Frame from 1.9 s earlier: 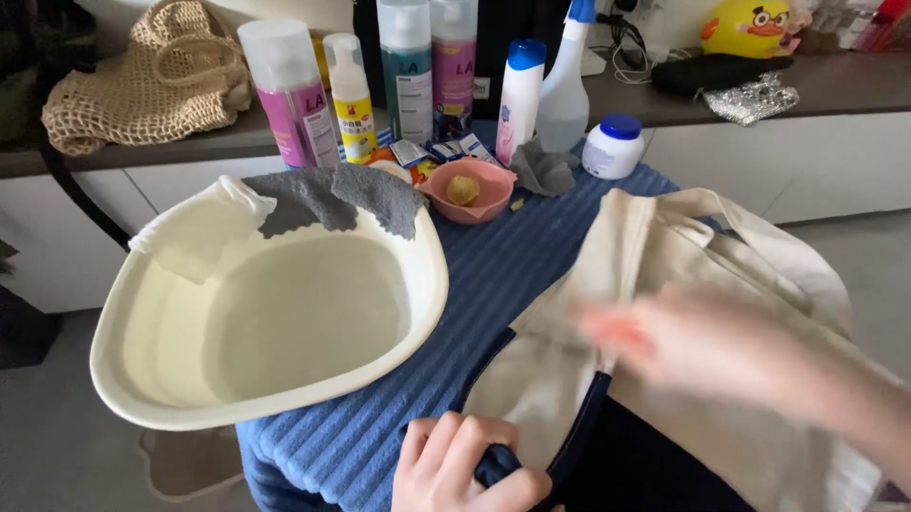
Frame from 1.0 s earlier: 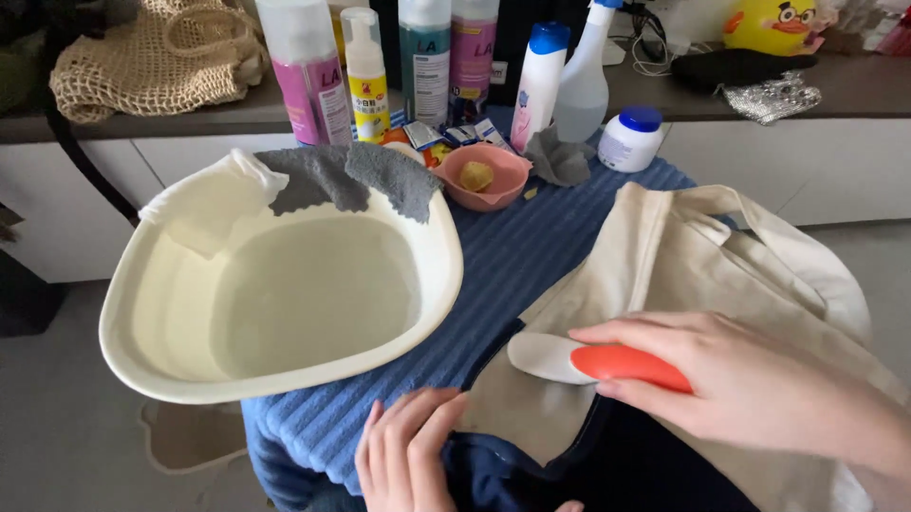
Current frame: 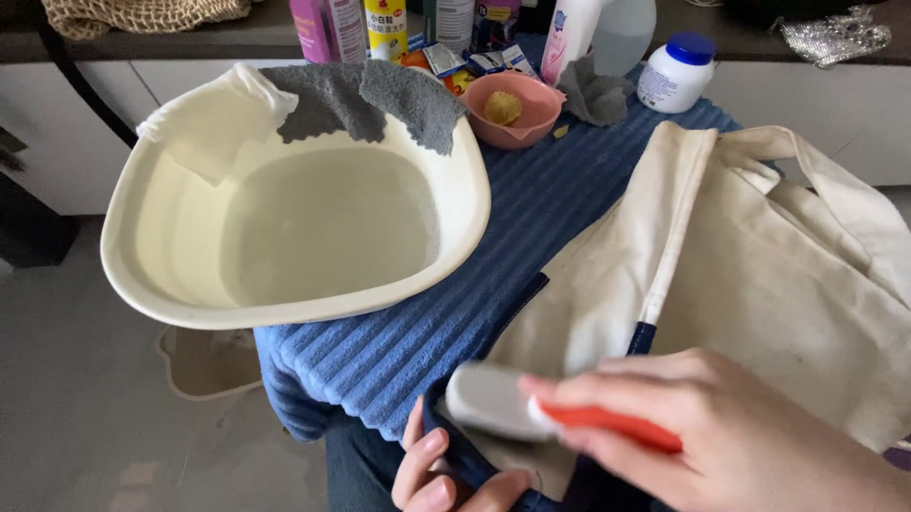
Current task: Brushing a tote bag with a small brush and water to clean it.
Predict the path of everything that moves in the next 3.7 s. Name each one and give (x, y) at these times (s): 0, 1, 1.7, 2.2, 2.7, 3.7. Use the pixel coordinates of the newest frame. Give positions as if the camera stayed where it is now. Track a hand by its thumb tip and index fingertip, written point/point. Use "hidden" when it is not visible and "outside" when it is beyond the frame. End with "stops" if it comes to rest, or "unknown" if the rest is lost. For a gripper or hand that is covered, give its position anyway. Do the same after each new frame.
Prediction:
small white brush with orange handle: (548, 414) (698, 271) (636, 352) (659, 303) (670, 292) (683, 224)
cream and navy canvas tote bag: (697, 338) (698, 347) (697, 325) (690, 362) (691, 352) (682, 341)
left hand: (525, 453)/(534, 476) (526, 482)/(541, 484) (449, 466)/(468, 432) (459, 432)/(480, 440) (495, 450)/(500, 446) (451, 419)/(469, 430)
right hand: (572, 442)/(529, 399) (716, 312)/(680, 272) (664, 389)/(618, 347) (669, 329)/(641, 302) (679, 325)/(650, 299) (691, 248)/(664, 225)

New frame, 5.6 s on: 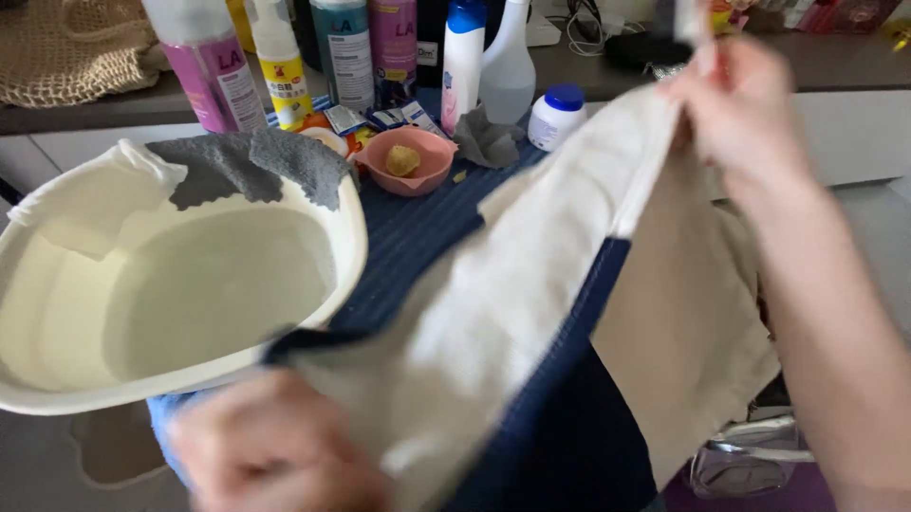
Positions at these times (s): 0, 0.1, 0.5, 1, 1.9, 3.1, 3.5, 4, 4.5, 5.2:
small white brush with orange handle: (700, 36) (760, 58) (675, 187) (638, 240) (242, 245) (158, 201) (191, 195) (566, 197) (558, 284) (598, 238)
cream and navy canvas tote bag: (584, 313) (562, 292) (596, 366) (587, 360) (545, 352) (569, 354) stops
left hand: (291, 476)/(289, 481) (381, 457)/(347, 432) (403, 399)/(431, 406) (526, 421)/(517, 337) (511, 415)/(501, 356) (506, 418)/(500, 354) (506, 414)/(505, 356) (511, 408)/(506, 360) (509, 415)/(511, 362) (510, 419)/(509, 363)
right hand: (669, 89)/(690, 83) (705, 70)/(732, 54) (656, 209)/(660, 194) (636, 267)/(635, 252) (261, 228)/(271, 238) (213, 220)/(223, 233) (225, 218)/(204, 207) (563, 219)/(544, 195) (575, 300)/(554, 287) (596, 259)/(580, 242)

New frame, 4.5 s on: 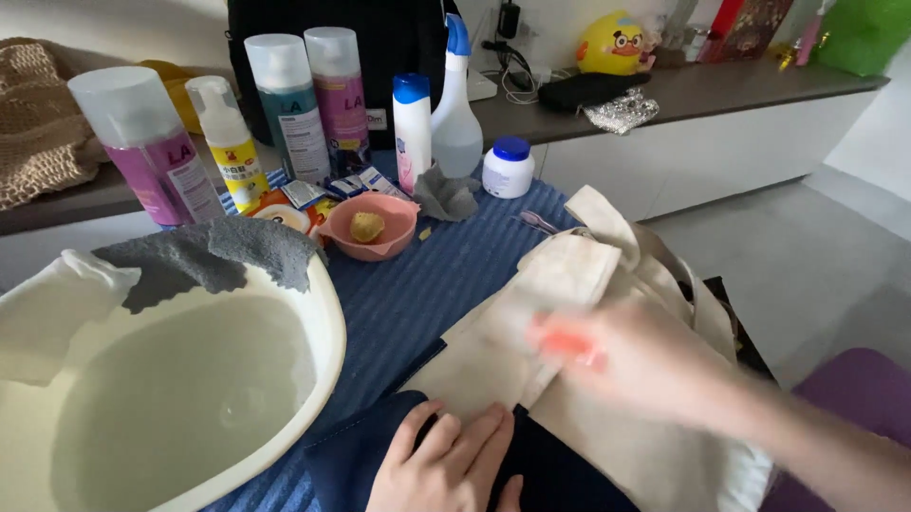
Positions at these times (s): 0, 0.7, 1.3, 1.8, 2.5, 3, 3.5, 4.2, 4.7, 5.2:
small white brush with orange handle: (541, 331) (570, 281) (528, 320) (494, 380) (574, 290) (618, 302) (606, 309) (543, 356) (576, 319) (601, 286)
right hand: (560, 344)/(537, 334) (572, 301)/(554, 286) (543, 344)/(523, 337) (508, 394)/(492, 375) (591, 313)/(562, 294) (619, 331)/(605, 310) (624, 343)/(604, 313) (565, 361)/(530, 326) (589, 341)/(567, 315) (613, 300)/(595, 283)

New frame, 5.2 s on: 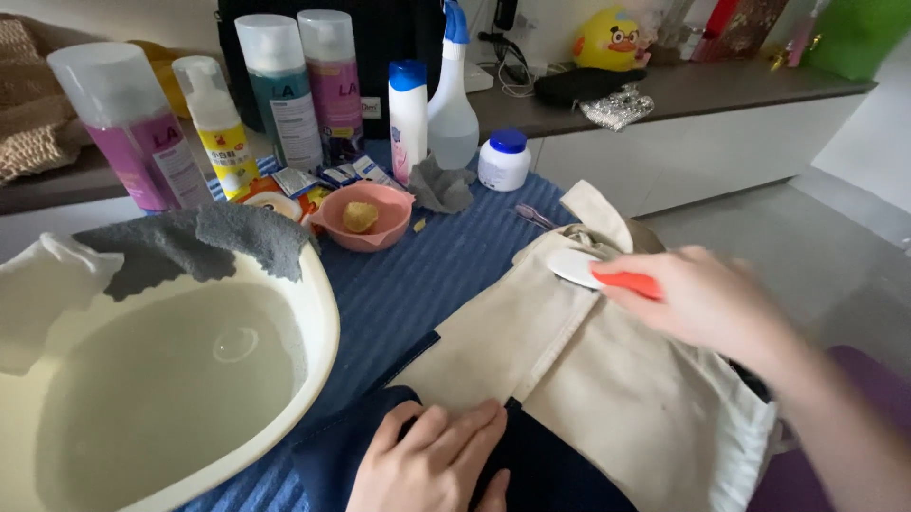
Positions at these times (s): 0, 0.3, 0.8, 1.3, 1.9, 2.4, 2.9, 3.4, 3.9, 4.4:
small white brush with orange handle: (601, 276) (627, 276) (634, 265) (628, 268) (578, 255) (539, 313) (554, 280) (573, 237) (563, 261) (551, 307)
left hand: (504, 468)/(504, 412) (499, 467)/(500, 417) (498, 468)/(501, 417) (496, 458)/(499, 410) (478, 427)/(497, 402) (484, 429)/(498, 409) (479, 423)/(499, 401) (479, 420)/(500, 402) (481, 425)/(500, 404) (509, 451)/(499, 409)
right hand: (613, 290)/(594, 273) (634, 297)/(613, 274) (636, 279)/(619, 271) (635, 283)/(615, 273) (592, 274)/(573, 256) (556, 316)/(537, 305) (557, 293)/(541, 293) (575, 261)/(557, 248) (575, 292)/(552, 280) (566, 325)/(546, 311)

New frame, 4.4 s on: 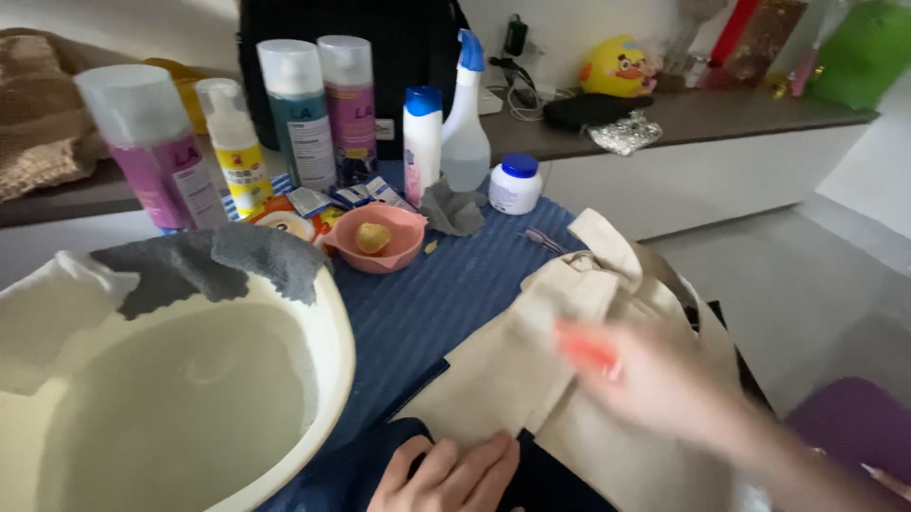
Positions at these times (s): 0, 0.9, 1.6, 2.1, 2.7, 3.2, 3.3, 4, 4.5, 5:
small white brush with orange handle: (562, 337) (567, 374) (617, 354) (651, 305) (524, 252) (221, 354) (213, 398) (201, 386) (185, 416) (326, 302)
left hand: (522, 490)/(510, 444) (510, 491)/(514, 448) (518, 499)/(516, 452) (518, 502)/(516, 454) (520, 511)/(511, 459) outside/(509, 465) outside/(509, 465) outside/(510, 460) (522, 504)/(514, 458) (568, 414)/(558, 352)
right hand: (578, 357)/(557, 341) (590, 409)/(566, 363) (631, 387)/(605, 354) (658, 323)/(639, 301) (545, 291)/(528, 265) (230, 354)/(257, 336) (217, 381)/(248, 371) (195, 384)/(224, 360) (177, 413)/(180, 363) (360, 304)/(330, 300)

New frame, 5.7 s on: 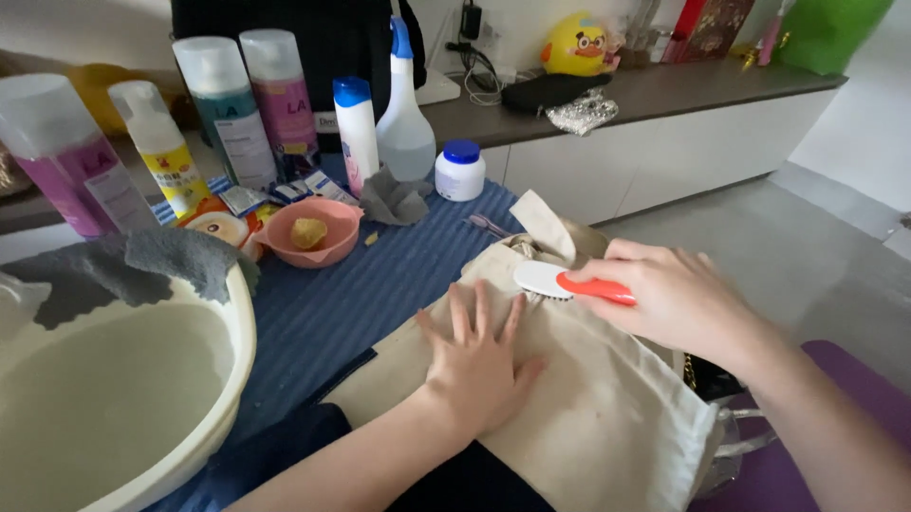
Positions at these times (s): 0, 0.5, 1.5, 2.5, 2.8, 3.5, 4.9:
small white brush with orange handle: (571, 284) (559, 280) (504, 258) (507, 264) (570, 282) (516, 257) (559, 290)
right hand: (580, 300)/(571, 283) (569, 293)/(558, 280) (522, 274)/(516, 258) (521, 279)/(516, 268) (581, 296)/(581, 295) (531, 270)/(534, 268) (560, 299)/(559, 300)

